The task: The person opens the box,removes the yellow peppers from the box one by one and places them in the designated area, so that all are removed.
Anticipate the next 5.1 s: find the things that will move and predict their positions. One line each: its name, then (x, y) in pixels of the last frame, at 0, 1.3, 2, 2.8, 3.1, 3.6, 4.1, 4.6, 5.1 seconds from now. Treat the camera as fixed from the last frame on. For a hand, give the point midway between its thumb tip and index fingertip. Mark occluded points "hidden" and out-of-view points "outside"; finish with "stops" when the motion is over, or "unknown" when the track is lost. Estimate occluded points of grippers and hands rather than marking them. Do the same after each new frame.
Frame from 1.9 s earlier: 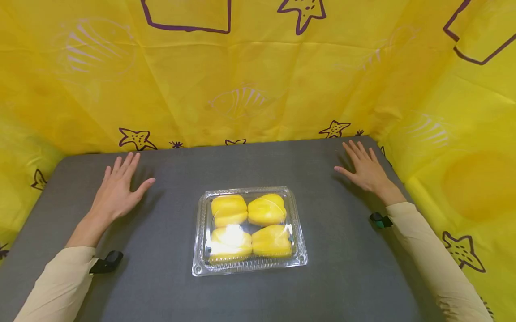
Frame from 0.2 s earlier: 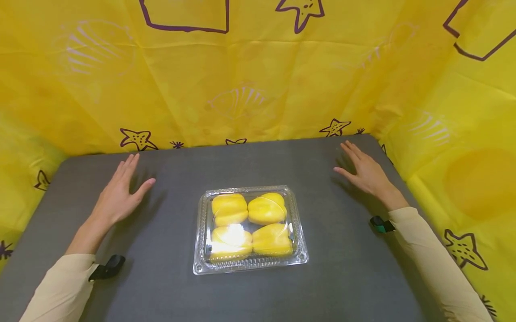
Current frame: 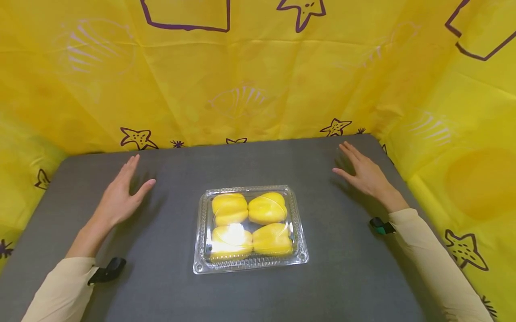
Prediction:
left hand: (138, 167) (166, 186) (175, 195) (186, 213) (190, 220) (199, 241) (202, 243) (207, 243) (208, 248)
right hand: (336, 158) (321, 174) (312, 186) (301, 207) (302, 211) (297, 230) (294, 236) stops

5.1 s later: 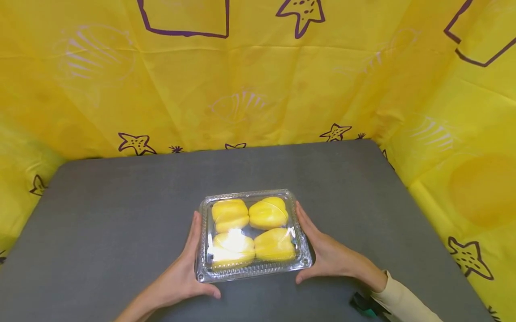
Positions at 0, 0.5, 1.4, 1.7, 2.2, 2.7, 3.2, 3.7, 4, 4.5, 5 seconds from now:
left hand: (205, 256) (207, 253) (210, 250) (211, 247) (208, 246) (204, 247) (202, 248) (199, 245) (198, 240) (195, 233) (196, 234)

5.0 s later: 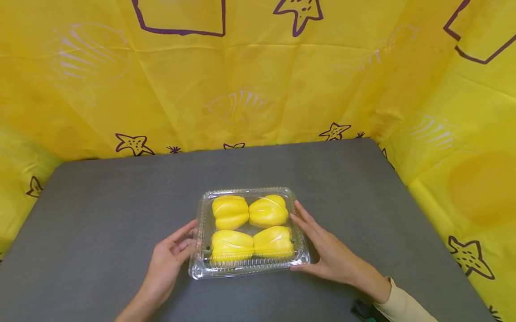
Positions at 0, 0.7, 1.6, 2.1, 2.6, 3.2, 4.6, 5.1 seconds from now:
right hand: (289, 244) (291, 244) (296, 231) (296, 224) (298, 218) (298, 211) (298, 189) (297, 184)

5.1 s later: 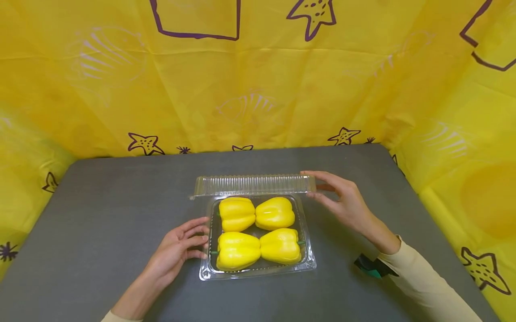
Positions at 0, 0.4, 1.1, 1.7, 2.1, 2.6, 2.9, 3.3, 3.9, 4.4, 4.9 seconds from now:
clear plastic clamshell box: (256, 225) (257, 223) (257, 220) (256, 218) (257, 216) (257, 215) (257, 214) (256, 213) (256, 210) stops
right hand: (305, 188) (304, 182) (304, 175) (301, 169) (299, 166) (299, 162) (299, 161) (298, 159) (296, 155) (296, 152) (294, 150)

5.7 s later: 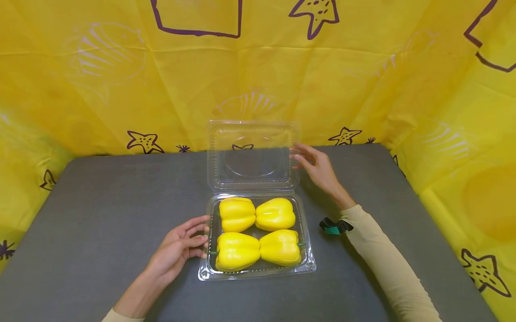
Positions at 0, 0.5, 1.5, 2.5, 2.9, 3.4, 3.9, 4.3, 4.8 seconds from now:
right hand: (292, 151) (290, 153) (287, 157) (285, 161) (286, 160) (290, 160) (293, 164) (294, 168) (286, 181)

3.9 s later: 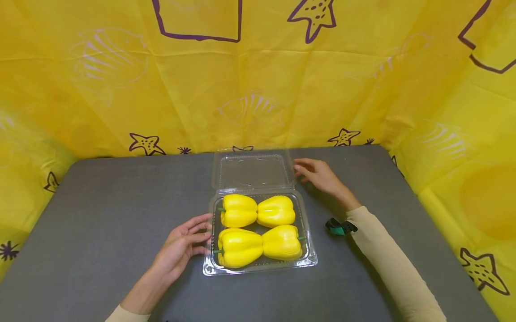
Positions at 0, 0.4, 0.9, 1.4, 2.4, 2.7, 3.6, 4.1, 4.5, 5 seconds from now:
yellow bell pepper: (240, 247) (240, 247) (240, 247) (240, 247) (240, 247) (240, 247) (241, 247) (240, 247) (237, 243) (238, 230)
right hand: (292, 165) (293, 168) (286, 181) (275, 203) (236, 251) (228, 258) (227, 262) (228, 261) (228, 256) (232, 244)

